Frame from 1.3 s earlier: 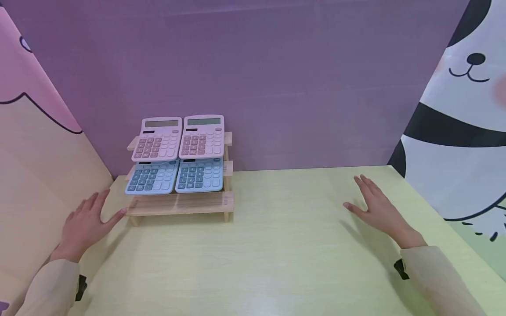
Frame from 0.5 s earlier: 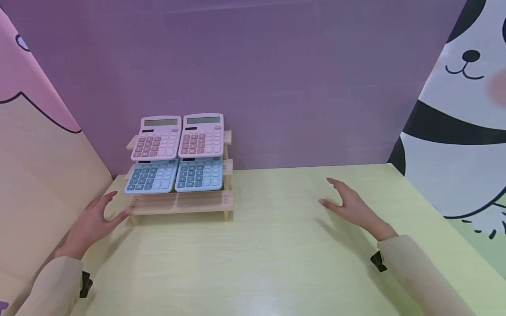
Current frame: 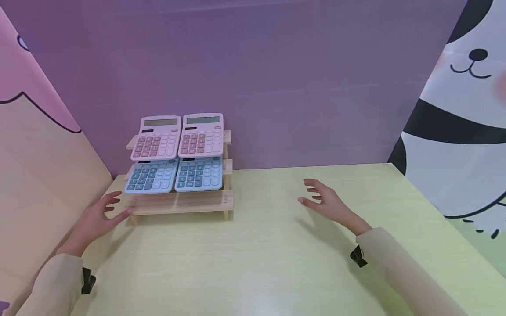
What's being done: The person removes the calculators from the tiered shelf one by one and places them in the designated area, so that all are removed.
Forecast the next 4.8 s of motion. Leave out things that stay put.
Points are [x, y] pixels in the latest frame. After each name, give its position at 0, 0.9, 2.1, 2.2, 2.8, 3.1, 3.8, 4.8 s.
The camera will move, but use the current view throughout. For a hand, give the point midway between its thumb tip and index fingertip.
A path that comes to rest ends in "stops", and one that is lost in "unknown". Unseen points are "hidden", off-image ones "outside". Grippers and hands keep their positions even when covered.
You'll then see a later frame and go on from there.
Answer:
right hand: [309, 189] [274, 191] [244, 196] [242, 196] [237, 196] stops

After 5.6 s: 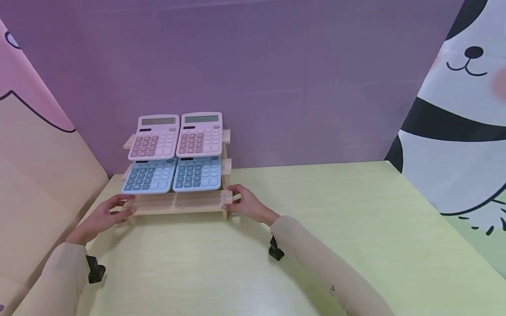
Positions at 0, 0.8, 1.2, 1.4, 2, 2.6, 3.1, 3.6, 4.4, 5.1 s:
blue calculator: [150, 176] [151, 175] [151, 176] [152, 176] [153, 175] [155, 176] [156, 176] [157, 175] stops
blue calculator: [198, 173] [199, 173] [200, 174] [200, 174] [202, 174] [203, 173] [204, 174] [205, 173] stops

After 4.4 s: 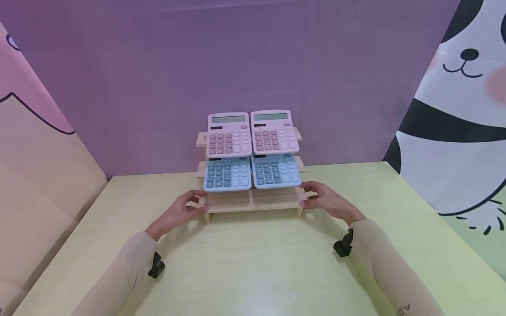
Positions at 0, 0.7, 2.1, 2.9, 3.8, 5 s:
right hand: [307, 193] [307, 193] [313, 184] [318, 157] [304, 146] [302, 144]

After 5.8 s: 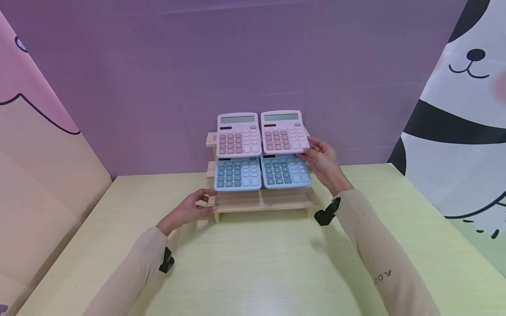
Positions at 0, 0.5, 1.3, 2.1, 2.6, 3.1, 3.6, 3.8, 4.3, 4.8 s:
pink calculator: [284, 132] [288, 131] [303, 131] [325, 132] [335, 134] [340, 142] [338, 155] [336, 159] [332, 168] [331, 171]
right hand: [312, 144] [316, 143] [330, 143] [352, 143] [361, 144] [365, 151] [363, 164] [363, 168] [358, 175] [357, 178]

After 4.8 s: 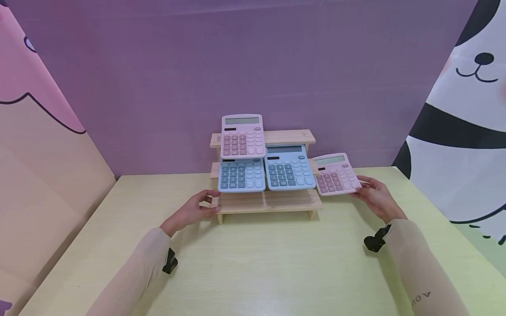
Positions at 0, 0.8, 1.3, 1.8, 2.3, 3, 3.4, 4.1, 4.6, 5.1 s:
right hand: [362, 181] [363, 185] [360, 186] [357, 187] [357, 188] [357, 189] [360, 188] [360, 174] [351, 169] [337, 164]

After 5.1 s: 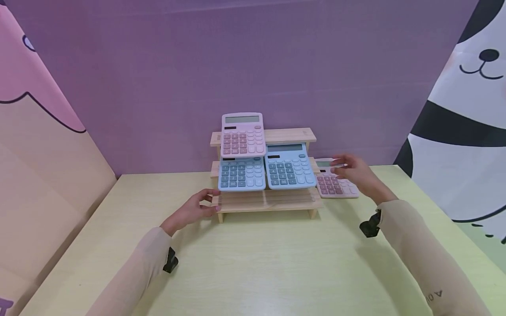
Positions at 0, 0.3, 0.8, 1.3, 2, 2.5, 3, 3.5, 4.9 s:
right hand: [338, 163] [326, 160] [308, 155] [290, 154] [274, 150] stops

